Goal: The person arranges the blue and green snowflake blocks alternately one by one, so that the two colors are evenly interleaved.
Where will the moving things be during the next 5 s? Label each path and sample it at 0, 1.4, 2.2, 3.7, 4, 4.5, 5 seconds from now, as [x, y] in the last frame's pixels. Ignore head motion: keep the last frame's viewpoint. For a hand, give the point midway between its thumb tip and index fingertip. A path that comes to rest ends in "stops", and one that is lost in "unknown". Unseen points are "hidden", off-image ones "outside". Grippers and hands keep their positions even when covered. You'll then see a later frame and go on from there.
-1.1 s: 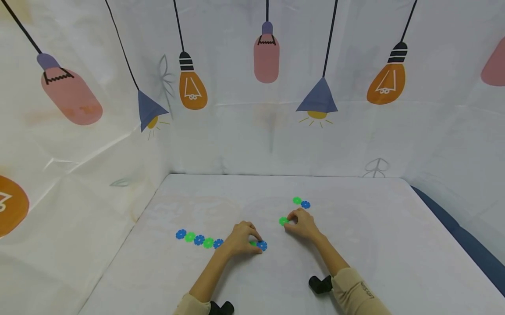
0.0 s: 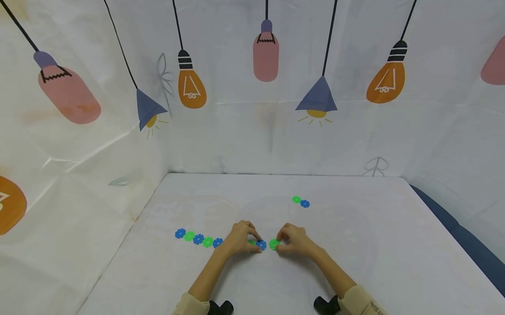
left hand: [262, 250] [262, 251] [262, 251] [262, 250] [263, 251] [269, 249] [273, 250]
right hand: [279, 249] [295, 224] [311, 208] stops

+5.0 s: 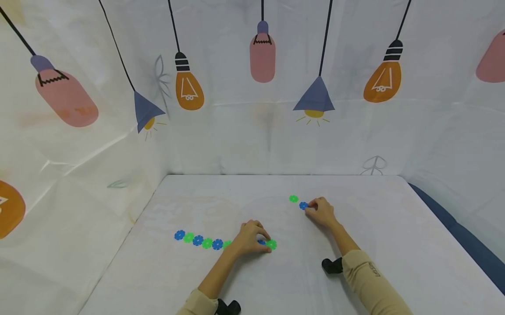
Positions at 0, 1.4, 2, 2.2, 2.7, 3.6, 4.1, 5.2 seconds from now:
blue snowflake block: [303, 206] [299, 211] [288, 241] [286, 242] [282, 243] stops
right hand: [311, 210] [308, 216] [297, 246] [294, 248] [290, 249] [289, 251] [299, 220] [299, 202]

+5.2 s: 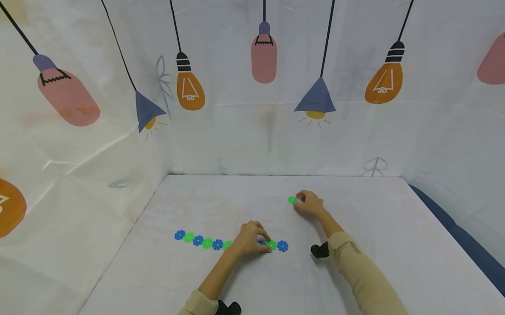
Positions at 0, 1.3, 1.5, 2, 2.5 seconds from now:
left hand: [272, 250] [272, 250] [271, 250] [273, 249] [284, 252]

